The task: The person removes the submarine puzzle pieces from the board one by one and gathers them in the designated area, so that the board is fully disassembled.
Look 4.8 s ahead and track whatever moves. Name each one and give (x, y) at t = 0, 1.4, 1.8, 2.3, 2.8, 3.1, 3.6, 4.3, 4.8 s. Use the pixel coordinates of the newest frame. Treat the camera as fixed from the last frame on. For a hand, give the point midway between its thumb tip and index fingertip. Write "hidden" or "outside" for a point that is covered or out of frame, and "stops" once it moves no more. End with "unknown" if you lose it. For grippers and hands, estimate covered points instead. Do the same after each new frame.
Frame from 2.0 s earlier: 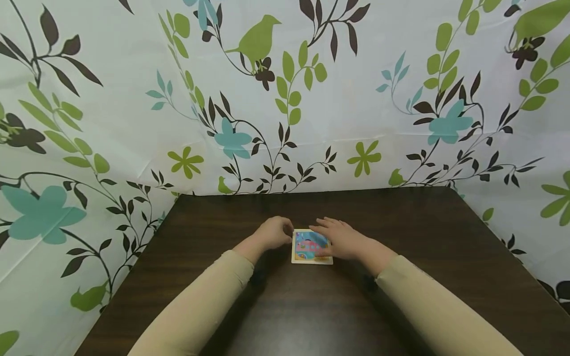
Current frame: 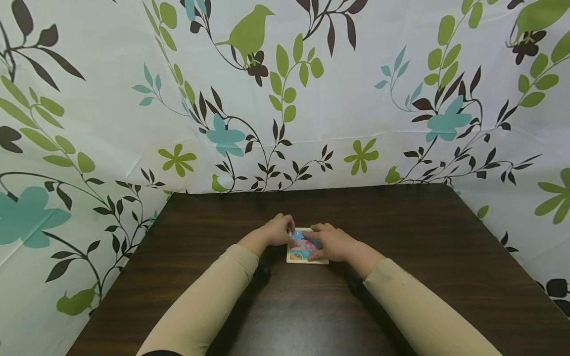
blue and pink corner puzzle piece: (296, 234) (296, 235) (295, 234) (295, 235) (296, 234) (296, 234) (295, 233) (256, 231) (222, 235)
left hand: (293, 241) (292, 238) (292, 237) (291, 236) (291, 236) (292, 236) (289, 231) (251, 228) (214, 234)

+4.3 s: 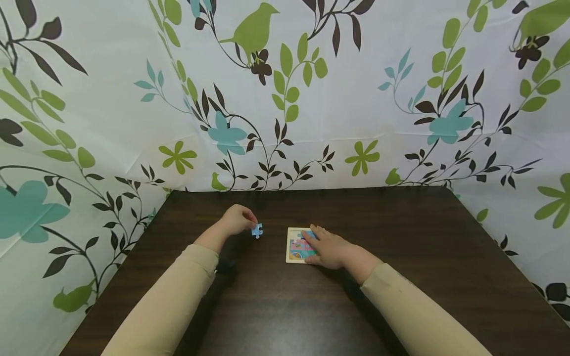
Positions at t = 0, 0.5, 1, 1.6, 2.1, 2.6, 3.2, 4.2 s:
blue and pink corner puzzle piece: (256, 230) (222, 234) stops
left hand: (251, 227) (214, 232) (216, 231) (233, 224) (297, 235) stops

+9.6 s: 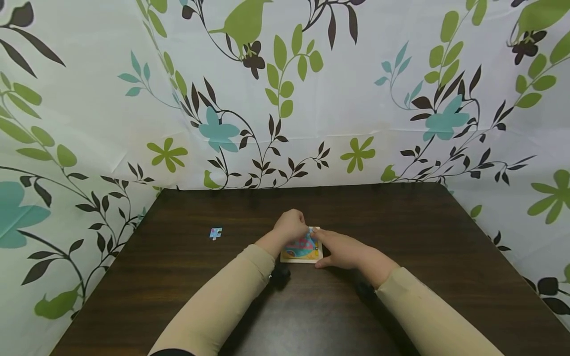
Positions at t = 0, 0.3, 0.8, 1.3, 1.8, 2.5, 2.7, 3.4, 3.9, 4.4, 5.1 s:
blue puzzle piece with two tabs: hidden hidden (303, 234) (303, 233) (295, 224) (252, 217) (242, 222) (244, 233) stops
left hand: (300, 233) (301, 233) (302, 233) (299, 233) (291, 227) (242, 217) (233, 221) (235, 232) (246, 227) (296, 238) (305, 240)

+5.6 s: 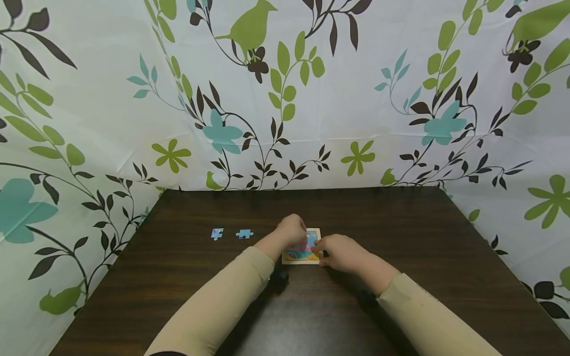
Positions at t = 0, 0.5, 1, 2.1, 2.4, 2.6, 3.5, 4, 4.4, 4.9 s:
light blue corner puzzle piece: (312, 235) (312, 235) (312, 235) (312, 235) (312, 235) (312, 235) (311, 235) (292, 224) (270, 228) (269, 234)
left hand: (303, 239) (303, 237) (305, 236) (305, 236) (310, 236) (303, 234) (303, 233) (286, 221) (263, 225) (260, 232)

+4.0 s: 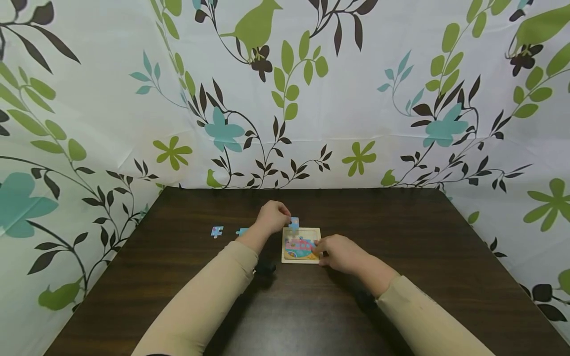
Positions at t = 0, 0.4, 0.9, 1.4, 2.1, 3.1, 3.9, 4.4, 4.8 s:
light blue corner puzzle piece: (293, 223) (271, 227) (269, 233) (271, 236) hidden hidden hidden hidden hidden
left hand: (287, 221) (264, 224) (260, 230) (272, 232) (289, 248) (288, 250) (288, 243) (288, 243) (288, 250)
right hand: (316, 265) (318, 267) (315, 263) (315, 265) (313, 261) (304, 260) (305, 261) unknown

